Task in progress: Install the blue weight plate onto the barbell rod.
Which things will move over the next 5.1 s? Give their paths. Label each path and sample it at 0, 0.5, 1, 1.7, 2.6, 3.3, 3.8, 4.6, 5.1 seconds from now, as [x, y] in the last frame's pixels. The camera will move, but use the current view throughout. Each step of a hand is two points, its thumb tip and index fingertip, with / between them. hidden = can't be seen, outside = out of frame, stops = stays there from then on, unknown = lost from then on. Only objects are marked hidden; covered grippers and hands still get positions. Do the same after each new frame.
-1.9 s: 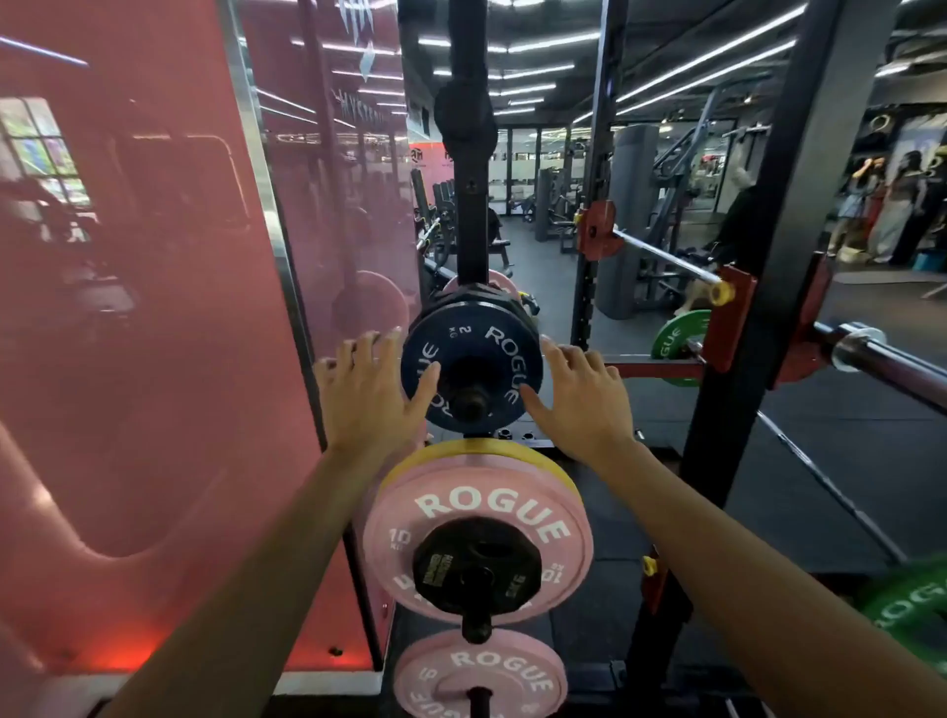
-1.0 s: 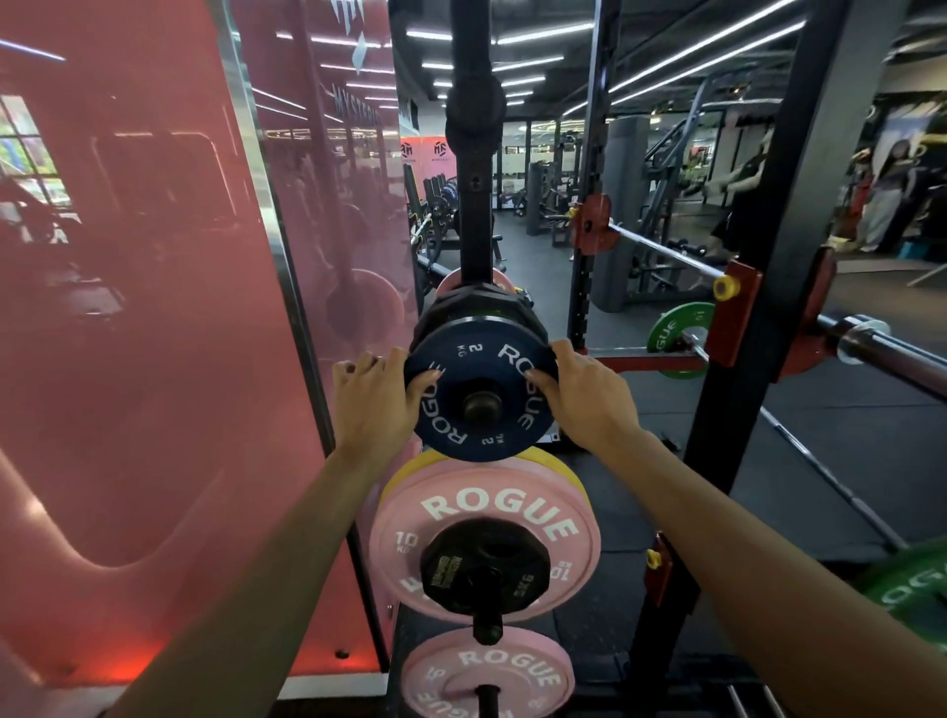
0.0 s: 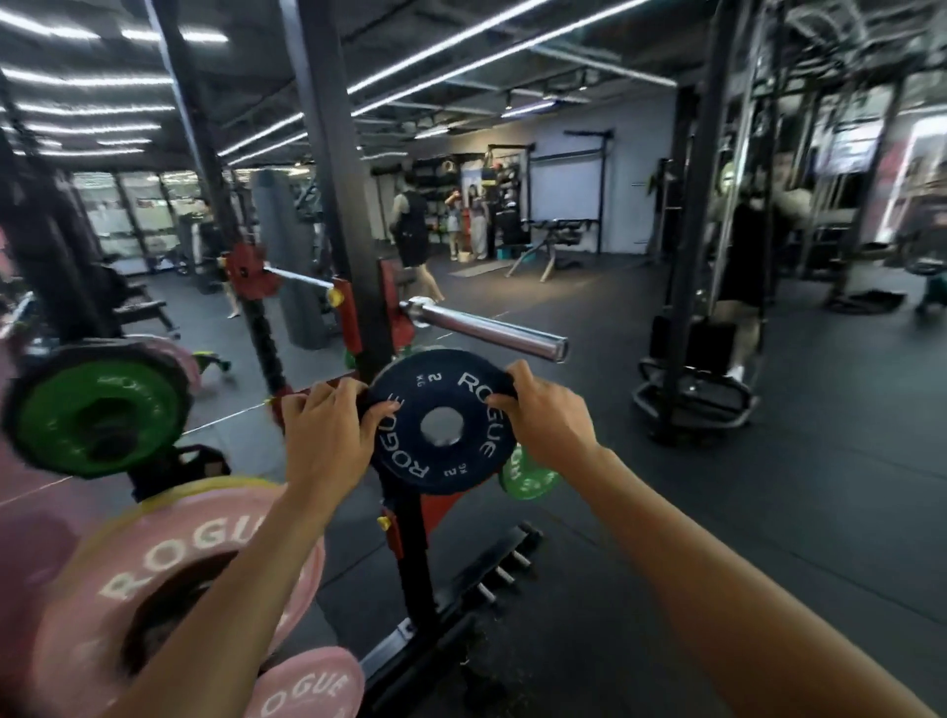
blue Rogue weight plate: [441, 422] [569, 357] [564, 351] [555, 347] [539, 343] [468, 323] [427, 313] stops
left hand: [400, 399]/[369, 403] [536, 340]/[510, 345] [537, 333]/[511, 337] [543, 338]/[513, 346] [530, 341]/[493, 329] [456, 323]/[424, 318] [416, 310]/[387, 307] [458, 317]/[424, 310] [540, 326]/[500, 320]
right hand: [497, 388]/[519, 377] [605, 331]/[620, 328] [596, 331]/[604, 328] [576, 322]/[574, 315] [558, 328]/[555, 302] [487, 309]/[487, 289] [444, 299]/[446, 283] [495, 299]/[494, 285] [576, 310]/[569, 296]

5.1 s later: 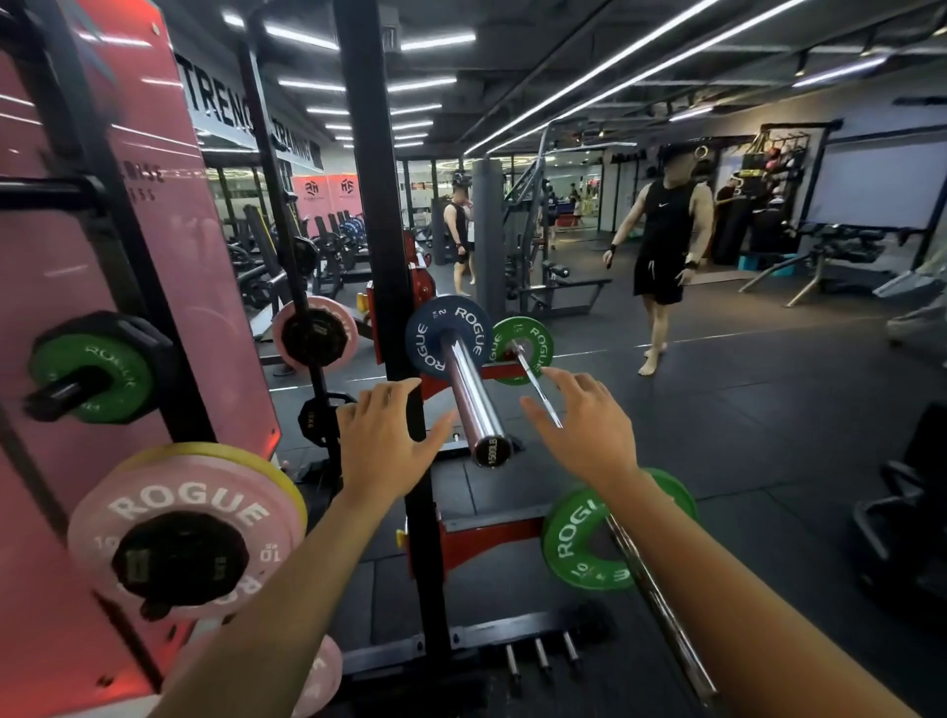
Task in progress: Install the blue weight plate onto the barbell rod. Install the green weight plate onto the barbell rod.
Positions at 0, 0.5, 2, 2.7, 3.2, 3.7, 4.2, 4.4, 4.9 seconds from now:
small green Rogue weight plate: [90, 379] [90, 379] [90, 379] [92, 378] [85, 380] [71, 390] [31, 431] [95, 460] [327, 523]
left hand: [447, 410]/[414, 384] [232, 504]/[211, 463] outside [42, 376]/[32, 376] [28, 383]/[24, 379] [10, 387]/[4, 389] outside [25, 437]/[22, 432] [278, 481]/[278, 467]
right hand: [530, 398]/[548, 371] [340, 473]/[379, 422] [40, 390]/[79, 361] [85, 349]/[122, 336] [77, 355]/[112, 339] [75, 365]/[101, 350] [38, 403]/[72, 393] [97, 436]/[138, 419] [356, 508]/[396, 495]

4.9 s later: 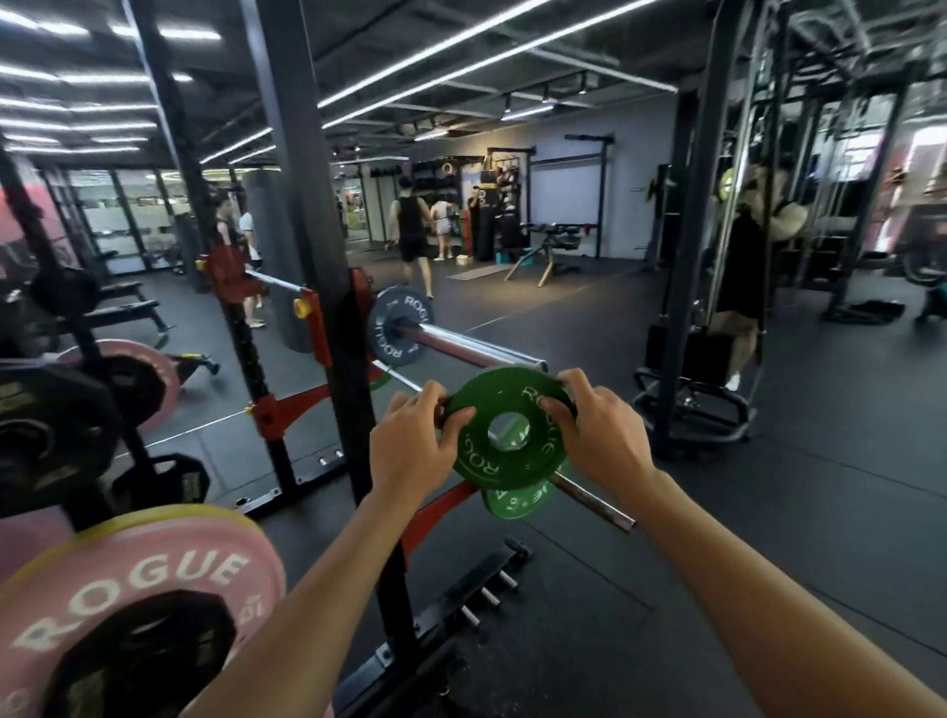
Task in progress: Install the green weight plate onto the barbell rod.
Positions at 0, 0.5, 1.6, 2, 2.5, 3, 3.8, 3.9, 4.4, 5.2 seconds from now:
small green Rogue weight plate: [507, 429] [561, 380] [531, 369] [516, 366] [464, 350] [416, 332] [402, 330] stops
left hand: [475, 406]/[451, 406] [532, 361]/[513, 363] [525, 359]/[497, 365] [512, 363]/[481, 365] [454, 346]/[426, 348] [407, 322]/[375, 321] [410, 327]/[375, 317] [420, 329]/[386, 320] [484, 347]/[455, 342] [526, 370]/[492, 353]
right hand: [552, 395]/[567, 381] [594, 351]/[606, 343] [549, 345]/[551, 335] [536, 352]/[534, 324] [485, 333]/[484, 309] [430, 321]/[434, 297] [441, 320]/[444, 301] [453, 320]/[453, 303] [514, 334]/[508, 317] [560, 356]/[556, 337]

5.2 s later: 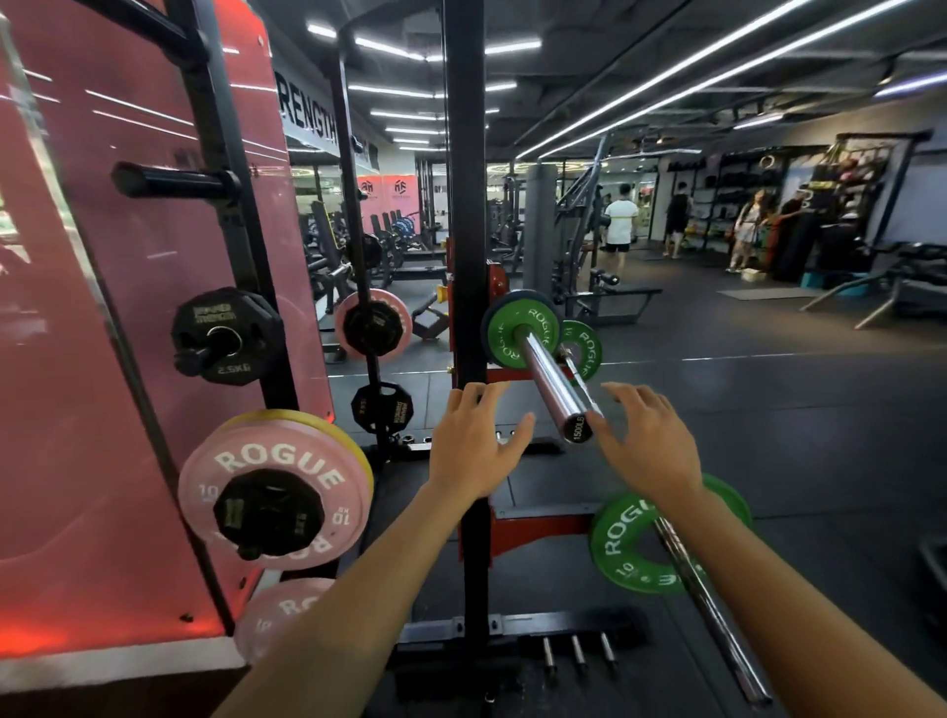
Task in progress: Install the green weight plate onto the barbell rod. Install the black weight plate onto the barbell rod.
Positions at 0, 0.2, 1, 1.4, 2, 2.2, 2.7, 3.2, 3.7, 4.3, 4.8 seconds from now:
black Hammer Strength 2.5 kg plate: [225, 338] [225, 338] [225, 338] [225, 338] [225, 338] [225, 338] [227, 336] [228, 339] [189, 375] [253, 456] [467, 489]
left hand: [523, 415]/[503, 383] [473, 427]/[455, 392] outside [30, 498]/[13, 467] [120, 385]/[103, 371] [146, 364]/[133, 352] [181, 333]/[175, 324] [185, 335]/[181, 332] [137, 371]/[126, 365] [187, 433]/[181, 411] [412, 456]/[400, 435]
right hand: [588, 415]/[603, 391] [539, 424]/[555, 400] [35, 508]/[78, 460] [88, 463]/[129, 423] [193, 361]/[214, 339] [216, 347]/[235, 326] [250, 324]/[265, 311] [253, 323]/[264, 315] [215, 351]/[229, 340] [285, 446]/[308, 420] [530, 492]/[545, 468]

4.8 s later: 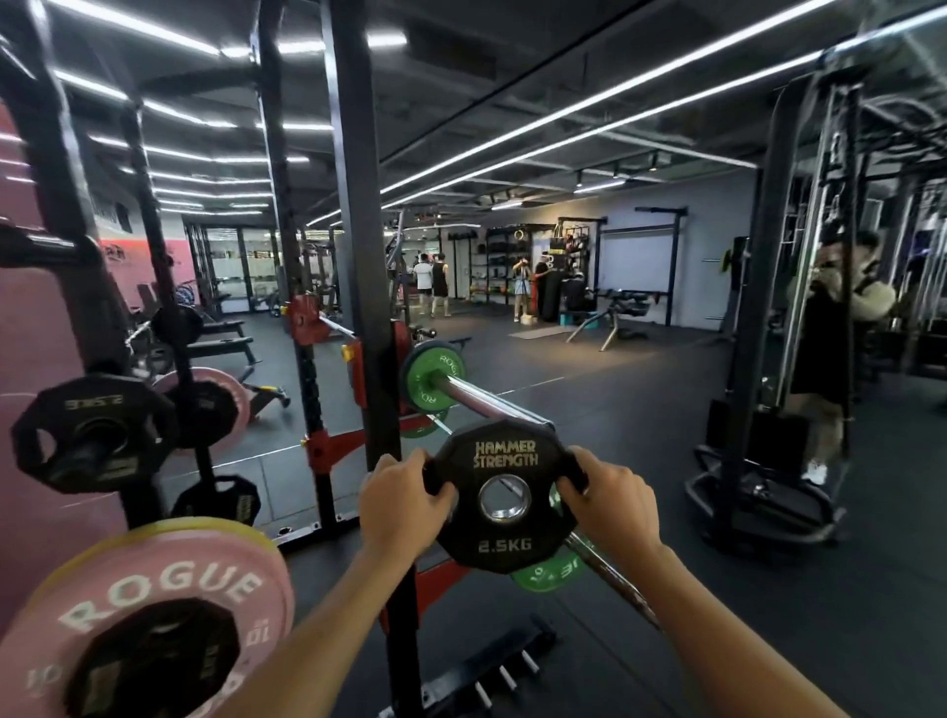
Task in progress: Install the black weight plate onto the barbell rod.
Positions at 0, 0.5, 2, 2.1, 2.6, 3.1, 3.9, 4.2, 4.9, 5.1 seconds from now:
black Hammer Strength 2.5 kg plate: [505, 497] [547, 451] [523, 432] [521, 434] [495, 427] [453, 401] [434, 389] stops
left hand: [452, 483]/[434, 469] [510, 441]/[494, 434] [534, 423]/[492, 403] [532, 424]/[490, 405] [504, 414]/[465, 400] [452, 390]/[421, 378] [428, 376]/[399, 367] [434, 375]/[404, 367] [491, 394]/[455, 386] [511, 417]/[472, 409]
right hand: [567, 475]/[568, 456] [599, 428]/[597, 411] [566, 413]/[569, 383] [564, 412]/[567, 382] [533, 399]/[539, 376] [482, 377]/[491, 358] [454, 364]/[467, 351] [457, 365]/[471, 350] [514, 381]/[518, 367] [533, 398]/[534, 379]

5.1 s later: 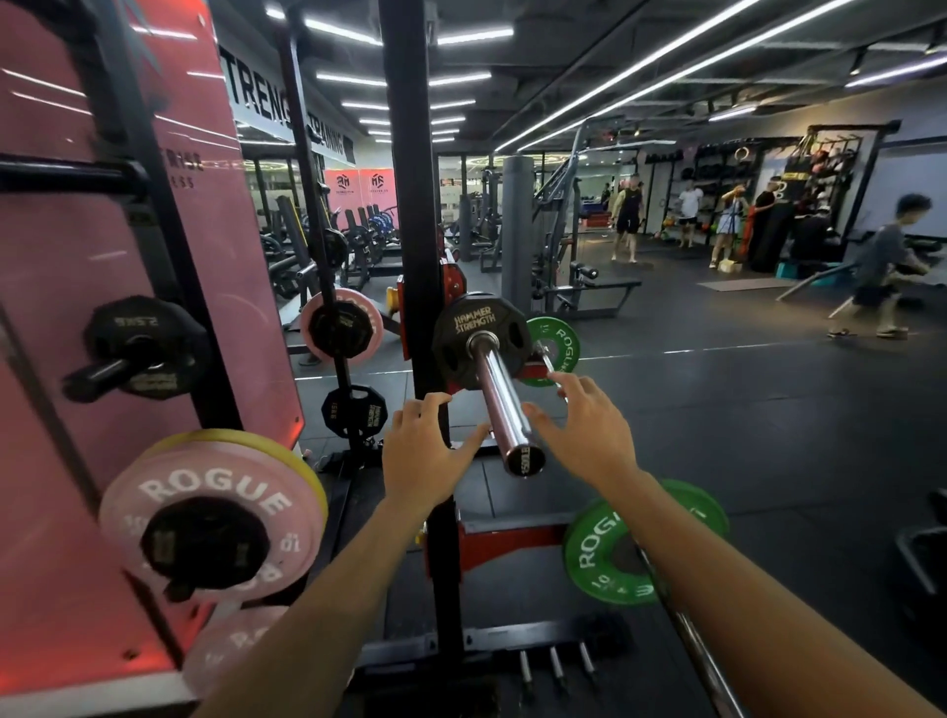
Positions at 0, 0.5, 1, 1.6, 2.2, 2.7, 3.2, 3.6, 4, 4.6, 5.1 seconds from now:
black Hammer Strength 2.5 kg plate: [145, 348] [145, 348] [145, 348] [145, 348] [145, 348] [145, 348] [149, 347] [144, 348] [114, 371] [37, 490] [199, 578]
left hand: [487, 424]/[447, 400] [421, 473]/[386, 435] outside outside outside [73, 353]/[66, 347] [96, 349]/[100, 343] [95, 344]/[90, 344] [56, 365]/[42, 366] outside [128, 549]/[102, 547]
right hand: [527, 403]/[552, 373] [482, 455]/[517, 414] outside/[51, 504] outside [94, 393]/[129, 369] [160, 334]/[187, 312] [165, 332]/[194, 312] [174, 342]/[194, 322] [152, 362]/[166, 343] [105, 466]/[126, 432] [276, 578]/[301, 526]

